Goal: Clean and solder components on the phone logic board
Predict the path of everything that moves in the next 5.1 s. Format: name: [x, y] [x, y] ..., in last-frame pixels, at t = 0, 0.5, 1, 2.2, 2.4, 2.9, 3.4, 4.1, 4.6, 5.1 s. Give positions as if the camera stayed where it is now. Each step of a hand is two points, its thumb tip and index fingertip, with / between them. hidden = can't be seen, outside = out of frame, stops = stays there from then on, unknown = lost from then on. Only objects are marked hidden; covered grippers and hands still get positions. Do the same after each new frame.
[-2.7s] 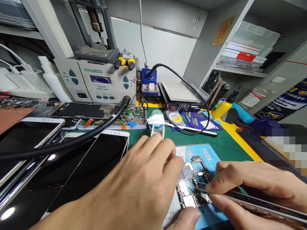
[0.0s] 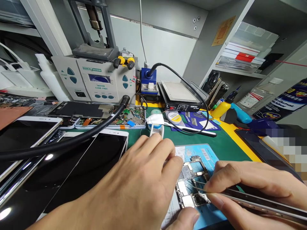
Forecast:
left hand: [176, 192]/[178, 174] [177, 189]/[176, 175] [180, 190]/[176, 172] [178, 186]/[177, 170] [180, 189]/[177, 173] [180, 189]/[179, 171] [190, 193]/[189, 164] [181, 193]/[179, 174] [180, 194]/[179, 174] [178, 195]/[177, 176]
right hand: [204, 193]/[213, 205] [216, 191]/[225, 208] [216, 190]/[221, 205] [217, 189]/[222, 204] [218, 191]/[222, 205] [218, 188]/[221, 204] [212, 187]/[214, 204] [212, 187]/[215, 202] [209, 189]/[208, 202] [209, 185]/[212, 195]

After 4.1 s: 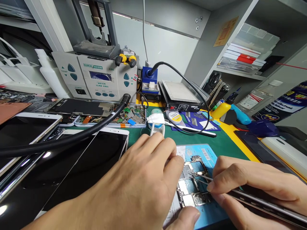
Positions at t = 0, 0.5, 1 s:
right hand: [213, 187]/[215, 202] [210, 188]/[209, 202] [209, 184]/[213, 195]

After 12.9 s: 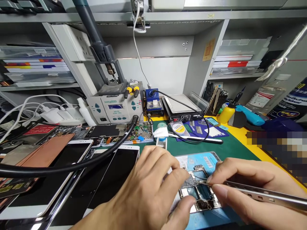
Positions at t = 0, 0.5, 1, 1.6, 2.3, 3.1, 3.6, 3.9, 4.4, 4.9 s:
metal tweezers: [253, 192] [257, 196] [253, 178] [246, 178] [256, 182] [254, 186] [252, 188] [250, 175] [248, 173] [250, 175]
left hand: [186, 190]/[187, 180] [185, 196]/[194, 204] [186, 192]/[193, 198] [191, 194]/[192, 193] [186, 186]/[186, 192] [187, 192]/[191, 196] [182, 193]/[187, 197] [181, 189]/[185, 194] [181, 188]/[183, 194] [182, 187]/[184, 191]
right hand: [210, 187]/[218, 197] [211, 195]/[214, 204] [221, 183]/[229, 197] [216, 184]/[224, 195] [219, 186]/[218, 187] [220, 194]/[216, 191] [216, 196]/[212, 192] [225, 181]/[213, 182] [224, 173]/[215, 181] [223, 177]/[214, 183]

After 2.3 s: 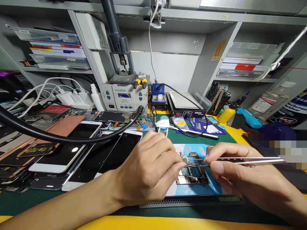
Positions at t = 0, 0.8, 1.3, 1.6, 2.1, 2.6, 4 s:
metal tweezers: [237, 161] [235, 163] [234, 165] [233, 154] [232, 152] [233, 154] [233, 150]
left hand: [181, 160]/[181, 166] [181, 164]/[184, 168] [177, 165]/[181, 170] [177, 163]/[179, 168] [177, 162]/[178, 168] [177, 161]/[178, 166] [177, 155]/[178, 160]
right hand: [208, 162]/[207, 167] [208, 166]/[205, 168] [204, 168]/[202, 170] [212, 157]/[203, 161] [212, 151]/[205, 160] [211, 154]/[204, 161] [209, 146]/[212, 160]

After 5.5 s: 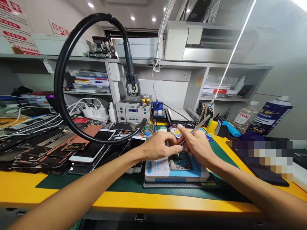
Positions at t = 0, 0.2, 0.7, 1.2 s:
metal tweezers: [196, 130] [194, 132] [196, 138] [188, 143]
left hand: [182, 149]/[176, 151] [181, 150]/[175, 155] [177, 152]/[174, 155] [173, 155]/[172, 158]
right hand: [176, 125]/[178, 144] [174, 129]/[179, 147] [179, 130]/[181, 149] [191, 122]/[195, 137]

